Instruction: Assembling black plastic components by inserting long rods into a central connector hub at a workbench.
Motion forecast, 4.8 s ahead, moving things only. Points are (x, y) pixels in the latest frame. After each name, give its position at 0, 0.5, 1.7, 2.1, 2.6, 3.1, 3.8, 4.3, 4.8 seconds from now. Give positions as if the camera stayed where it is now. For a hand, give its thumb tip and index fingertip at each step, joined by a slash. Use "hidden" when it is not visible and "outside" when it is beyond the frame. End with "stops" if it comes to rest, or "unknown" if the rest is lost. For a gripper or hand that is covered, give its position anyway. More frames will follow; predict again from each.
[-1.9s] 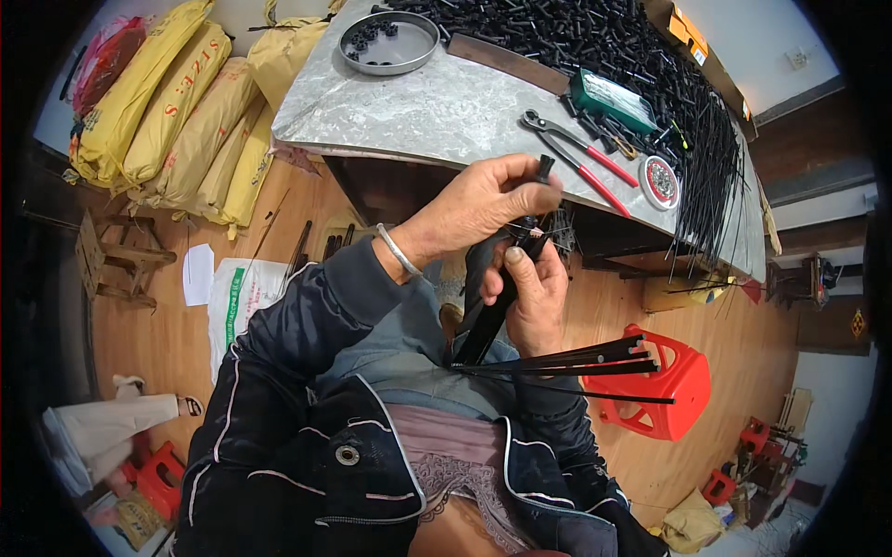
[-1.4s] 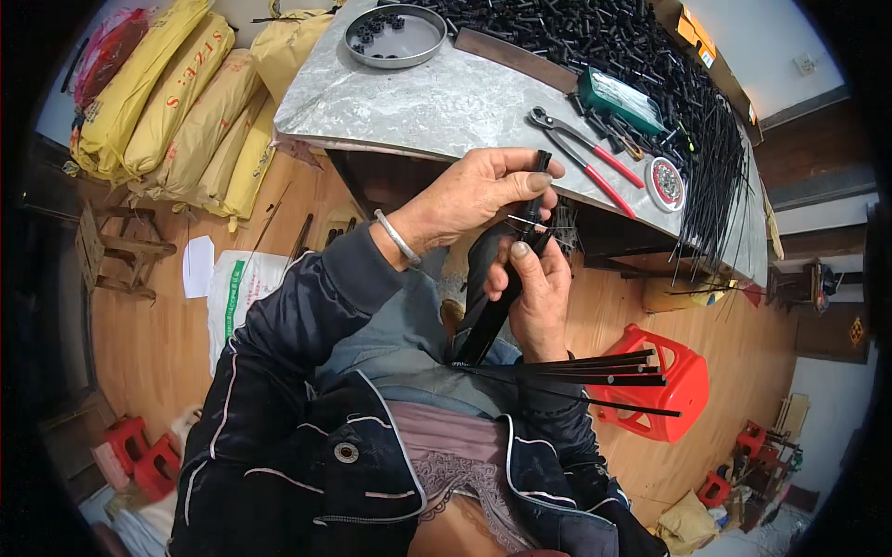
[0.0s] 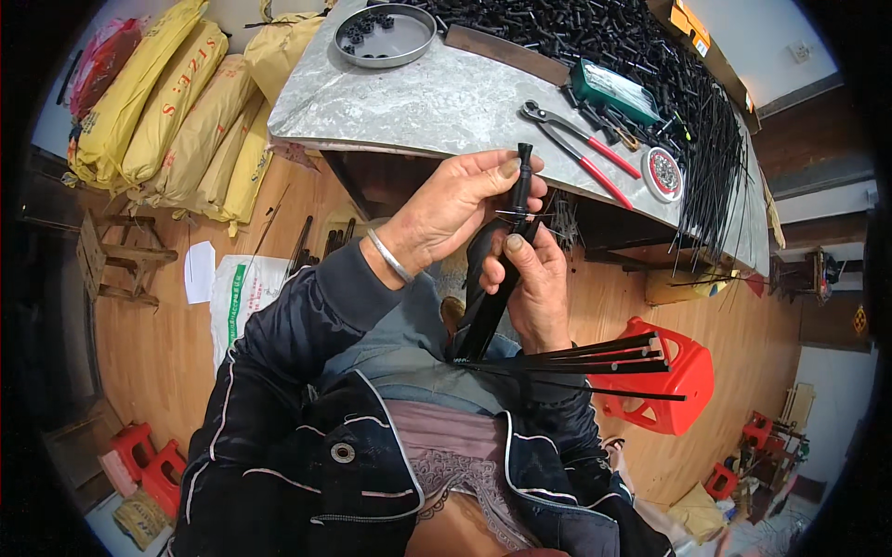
black rod bundle with connector hub: (500, 278) (503, 274) (503, 276) (508, 280) (500, 279) (526, 281) (487, 255) (495, 268) (485, 251)
left hand: (516, 162)/(538, 166) (515, 228)/(514, 201) (517, 238)/(526, 204) (512, 239)/(526, 207) (501, 228)/(518, 196) (526, 274)/(550, 232) (535, 210)/(534, 195) (533, 217)/(531, 199) (521, 203)/(518, 188)
right hand: (514, 236)/(504, 230) (500, 244)/(498, 233) (491, 254)/(498, 262) (513, 254)/(495, 238) (507, 237)/(498, 207) (525, 232)/(519, 224) (524, 221)/(537, 204) (525, 234)/(520, 231) (508, 213)/(500, 227)

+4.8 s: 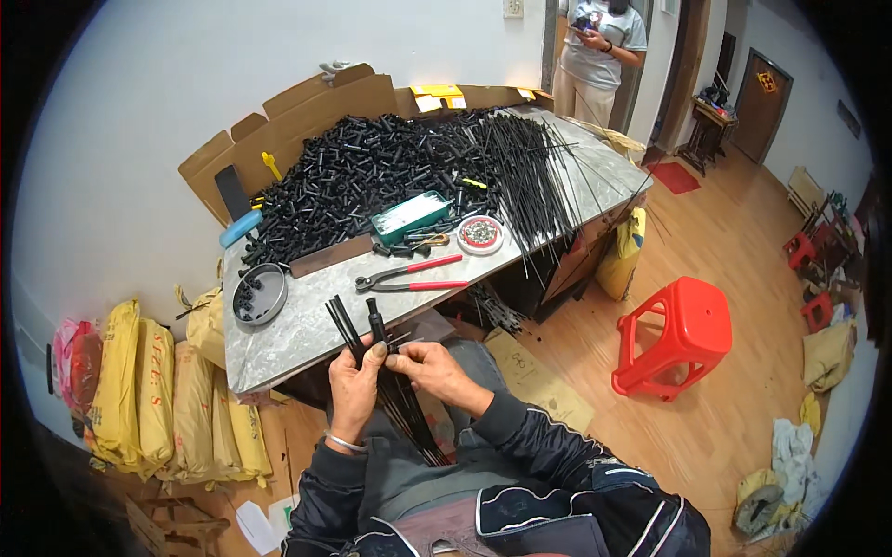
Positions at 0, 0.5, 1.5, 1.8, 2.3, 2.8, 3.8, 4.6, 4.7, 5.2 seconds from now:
black rod bundle with connector hub: (392, 390) (404, 385) (404, 376) (395, 376) (396, 376) (393, 378) (381, 382) (392, 381) stops
red-handled pincers: (408, 277) (408, 277) (408, 277) (408, 277) (408, 277) (408, 277) (439, 355) (450, 368) (451, 371) (455, 393)
left hand: (382, 348)/(379, 339) (399, 343)/(397, 337) (394, 333)/(415, 334) (374, 332)/(396, 336) (376, 336)/(398, 340) (381, 344)/(394, 340) (362, 346)/(385, 352) (378, 351)/(398, 355) (376, 353)/(397, 356) (382, 358)/(399, 361)
right hand: (388, 358)/(397, 368) (400, 357)/(410, 370) (397, 356)/(400, 345) (396, 360)/(404, 339) (409, 348)/(407, 352) (421, 322)/(422, 322) (481, 363)/(466, 343) (478, 387)/(468, 373) (479, 385)/(469, 375) (480, 409)/(479, 421)

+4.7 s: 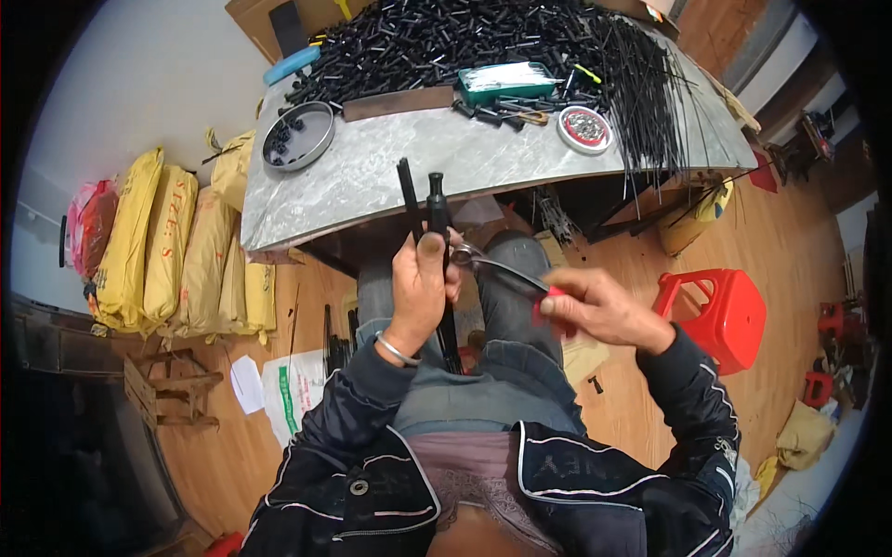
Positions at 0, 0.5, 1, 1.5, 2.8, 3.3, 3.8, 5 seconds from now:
red-handled pincers: (520, 280) (519, 312) (513, 324) (520, 315) (523, 296) (536, 254) (511, 294) (530, 321)
left hand: (434, 232)/(455, 240) (440, 241)/(458, 248) (435, 250)/(457, 251) (421, 246)/(461, 259) (450, 235)/(478, 247) (448, 231)/(457, 254) (451, 222)/(448, 251) (456, 230)/(467, 257)
right hand: (543, 306)/(533, 289) (540, 339)/(529, 348) (557, 337)/(533, 356) (519, 330)/(510, 346) (536, 321)/(543, 305) (574, 266)/(560, 242) (514, 310)/(522, 283) (556, 367)/(545, 347)

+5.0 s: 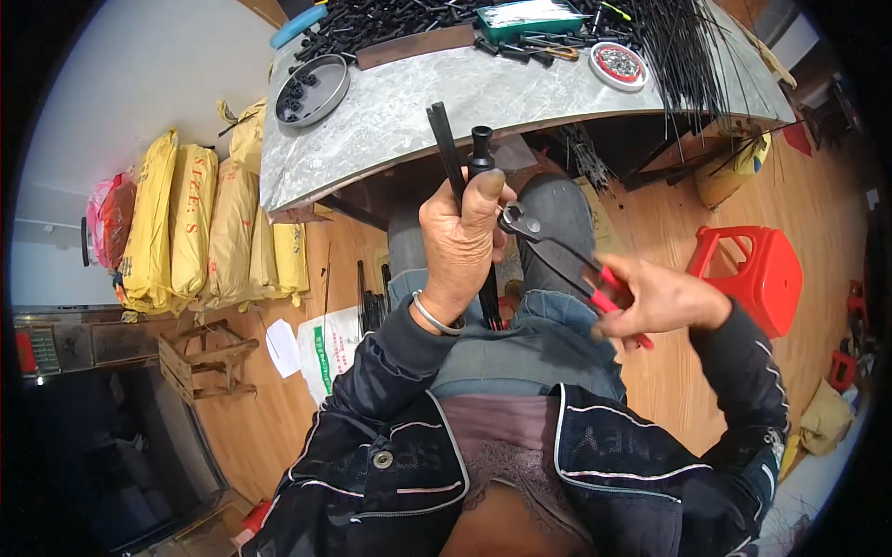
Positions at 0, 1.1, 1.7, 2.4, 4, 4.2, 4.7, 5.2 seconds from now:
black rod bundle with connector hub: (484, 230) (470, 239) (466, 236) (465, 225) (470, 207) (468, 210) (464, 220) (463, 223)
red-handled pincers: (574, 269) (571, 244) (558, 259) (547, 257) (628, 27) (620, 53) (534, 155) (535, 161)
left hand: (490, 166)/(503, 198) (457, 190)/(496, 204) (453, 187)/(494, 203) (447, 164)/(499, 199) (454, 141)/(497, 175) (453, 144)/(497, 168) (444, 160)/(489, 165) (453, 160)/(486, 172)
right hand: (601, 320)/(589, 298) (602, 295)/(594, 271) (593, 316)/(577, 295) (544, 280)/(544, 305) (627, 45)/(639, 47) (590, 72)/(594, 90) (495, 166)/(494, 188) (493, 169)/(495, 191)

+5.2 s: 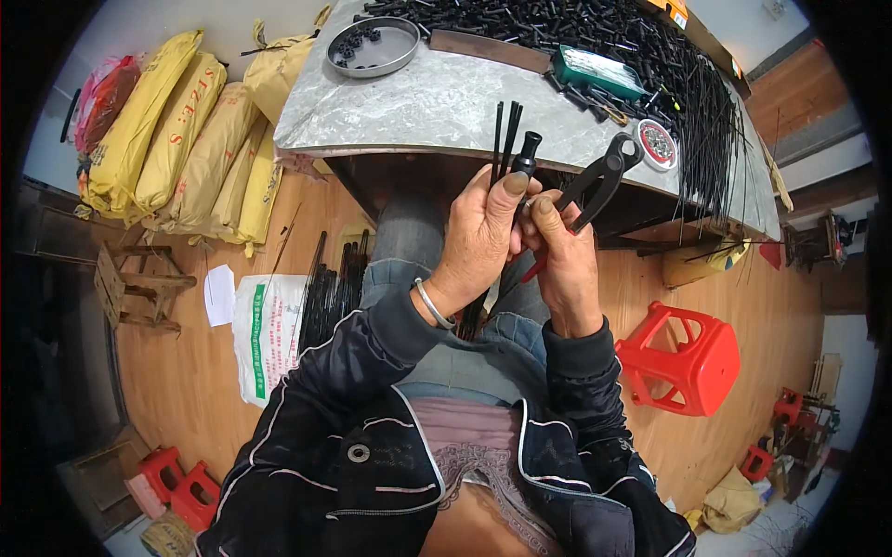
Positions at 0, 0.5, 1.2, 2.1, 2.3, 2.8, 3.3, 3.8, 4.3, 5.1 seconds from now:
black rod bundle with connector hub: (498, 234) (497, 236) (497, 237) (472, 228) (488, 235) (505, 240) (499, 233) (499, 224) (449, 89) (548, 267)
red-handled pincers: (581, 203) (583, 205) (582, 204) (562, 262) (556, 292) (571, 310) (589, 288) (576, 252) (563, 132) (562, 132)
left hand: (518, 175)/(530, 196) (522, 178)/(534, 197) (517, 175)/(538, 192) (476, 152)/(512, 197) (501, 166)/(526, 213) (525, 179)/(539, 224) (505, 160)/(529, 212) (504, 155)/(524, 196) (484, 73)/(472, 84) (581, 259)/(598, 232)
right hand: (543, 196)/(533, 215) (545, 198)/(528, 207) (543, 197)/(529, 215) (551, 284)/(535, 262) (542, 312)/(525, 303) (552, 315)/(544, 335) (569, 300)/(553, 302) (558, 269)/(573, 253) (527, 142)/(559, 131) (534, 249)/(541, 244)

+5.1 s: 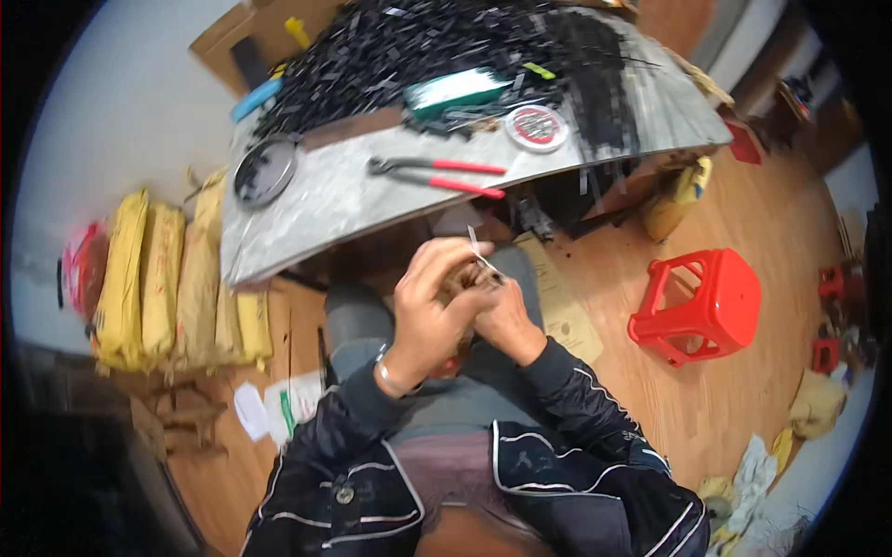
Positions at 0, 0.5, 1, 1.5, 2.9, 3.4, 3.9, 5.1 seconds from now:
black rod bundle with connector hub: (461, 304) (413, 321) (406, 324) (405, 314) (415, 285) (405, 300) (384, 328) (393, 325)
small black plastic ring hub: hidden hidden hidden hidden (388, 213) (372, 235) (339, 263) (356, 255)
left hand: (469, 289)/(474, 257) (402, 266)/(399, 268) (385, 259)/(400, 271) (321, 202)/(326, 199) (375, 208)/(395, 207) (353, 229)/(368, 226) (346, 276)/(342, 247) (336, 253)/(364, 233)
right hand: (455, 288)/(462, 280) (409, 291)/(424, 289) (413, 283)/(424, 290) (404, 293)/(404, 285) (399, 260)/(401, 256) (380, 280)/(386, 276) (370, 286)/(372, 294) (368, 287)/(391, 291)

